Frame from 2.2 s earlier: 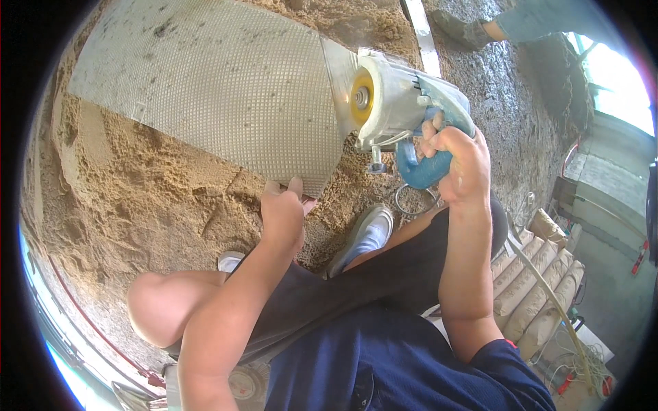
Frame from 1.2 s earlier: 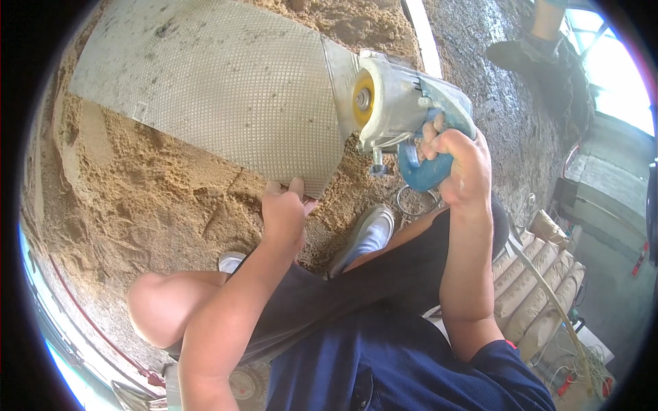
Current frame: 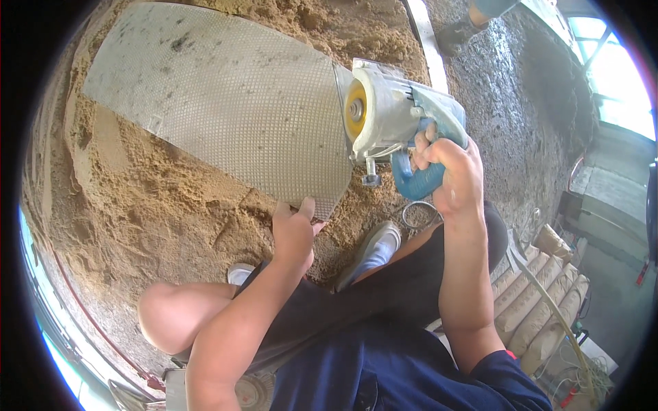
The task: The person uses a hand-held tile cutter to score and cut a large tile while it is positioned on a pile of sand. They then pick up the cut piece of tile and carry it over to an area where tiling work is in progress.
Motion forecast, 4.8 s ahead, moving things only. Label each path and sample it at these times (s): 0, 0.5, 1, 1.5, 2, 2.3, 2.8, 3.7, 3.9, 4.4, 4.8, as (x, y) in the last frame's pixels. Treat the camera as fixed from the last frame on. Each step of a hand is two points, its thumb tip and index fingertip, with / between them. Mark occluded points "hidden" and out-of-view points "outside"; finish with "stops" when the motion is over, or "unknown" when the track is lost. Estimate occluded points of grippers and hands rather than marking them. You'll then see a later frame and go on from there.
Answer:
hand-held electric tile cutter with blue handle: (403, 118) (407, 124) (406, 125) (404, 125) (417, 126) (408, 128) (414, 130) (412, 126) (405, 122) stops
right hand: (433, 151)/(430, 137) (435, 155)/(427, 134) (434, 155)/(428, 137) (433, 154)/(434, 144) (443, 158)/(441, 143) (436, 157)/(433, 143) (443, 161)/(438, 144) (440, 157)/(437, 141) (432, 151)/(430, 136) (438, 150)/(434, 136) (433, 147)/(429, 131)

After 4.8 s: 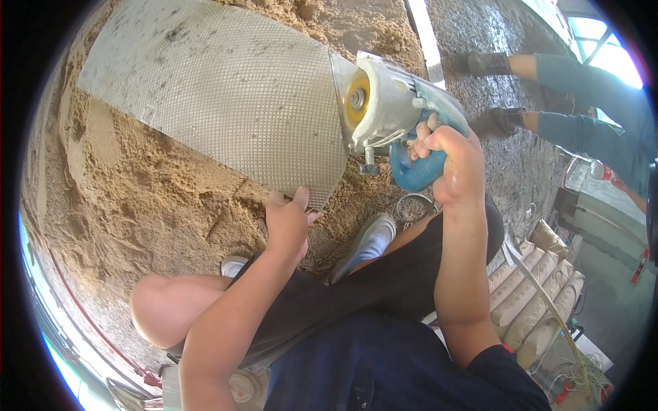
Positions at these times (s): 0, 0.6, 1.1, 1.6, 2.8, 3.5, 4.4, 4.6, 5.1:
hand-held electric tile cutter with blue handle: (405, 109) (399, 96) (399, 100) (410, 104) (398, 92) (405, 99) (402, 102) (399, 101) (410, 107)
right hand: (431, 137)/(427, 120) (426, 123)/(421, 110) (428, 127)/(422, 107) (436, 131)/(434, 116) (425, 120)/(421, 101) (433, 125)/(428, 107) (432, 128)/(428, 110) (427, 128)/(424, 113) (438, 134)/(432, 113)

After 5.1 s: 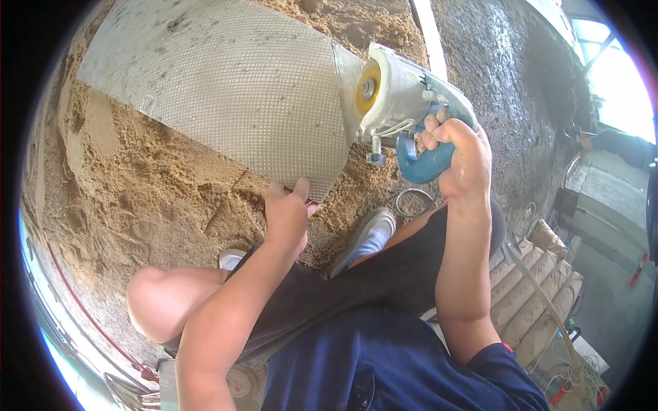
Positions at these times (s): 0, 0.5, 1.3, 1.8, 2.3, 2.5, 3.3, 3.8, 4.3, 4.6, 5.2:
hand-held electric tile cutter with blue handle: (413, 101) (414, 103) (415, 109) (408, 108) (418, 112) (407, 112) (397, 77) (398, 72) (391, 49) (395, 55) (389, 47)
right hand: (442, 128)/(436, 107) (440, 131)/(439, 116) (443, 138)/(442, 124) (436, 139)/(436, 127) (445, 142)/(442, 126) (437, 143)/(438, 133) (425, 100)/(417, 79) (428, 90)/(417, 68) (418, 65)/(417, 53) (425, 66)/(420, 58) (416, 60)/(415, 49)

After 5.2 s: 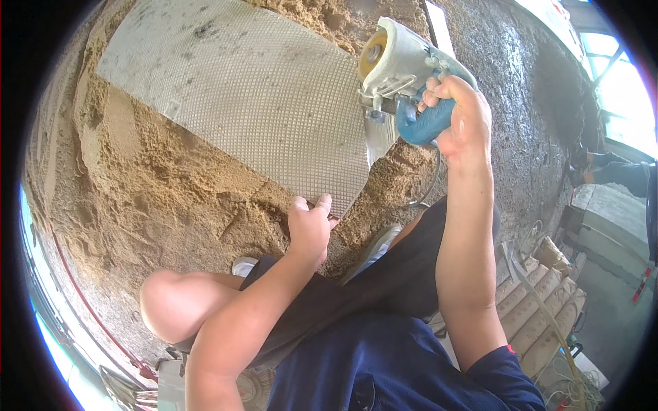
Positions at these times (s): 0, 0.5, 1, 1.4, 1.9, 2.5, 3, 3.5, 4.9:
hand-held electric tile cutter with blue handle: (415, 73) (416, 73) (417, 83) (413, 80) (419, 85) (421, 94) (420, 92) (420, 84) (428, 96)
right hand: (440, 87)/(440, 76) (441, 87)/(439, 77) (446, 95)/(437, 78) (442, 92)/(434, 74) (448, 99)/(440, 82) (450, 107)/(443, 95) (450, 105)/(444, 95) (446, 99)/(445, 86) (453, 110)/(451, 97)

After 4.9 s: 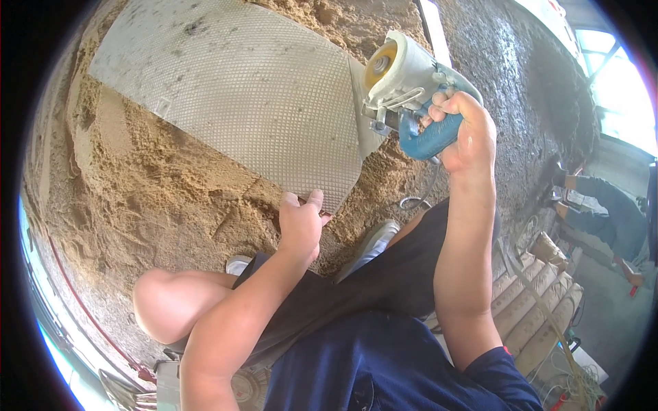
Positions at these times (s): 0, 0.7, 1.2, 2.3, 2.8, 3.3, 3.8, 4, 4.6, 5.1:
hand-held electric tile cutter with blue handle: (421, 87) (415, 84) (408, 76) (416, 89) (411, 86) (416, 92) (414, 96) (418, 98) (418, 100) (412, 98)
right hand: (446, 102)/(444, 89) (443, 98)/(438, 85) (434, 89)/(433, 77) (442, 105)/(435, 90) (438, 103)/(427, 86) (444, 109)/(435, 91) (442, 113)/(431, 90) (444, 116)/(433, 93) (445, 117)/(436, 99) (440, 117)/(428, 92)

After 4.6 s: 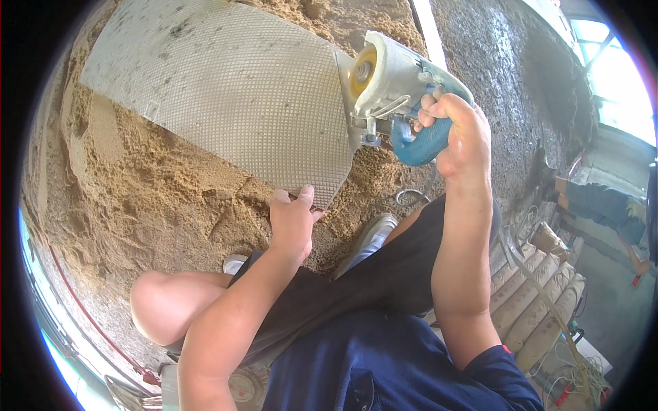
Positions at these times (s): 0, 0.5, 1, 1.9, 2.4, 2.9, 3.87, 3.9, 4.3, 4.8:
hand-held electric tile cutter with blue handle: (408, 89) (402, 88) (415, 93) (413, 87) (407, 84) (400, 78) (401, 73) stops
right hand: (437, 106)/(427, 88) (431, 106)/(418, 81) (441, 111)/(429, 89) (440, 105)/(427, 83) (435, 100)/(423, 78) (431, 94)/(417, 72) (431, 87)/(417, 65) (431, 87)/(418, 65) (428, 83)/(415, 60) (431, 87)/(417, 65)

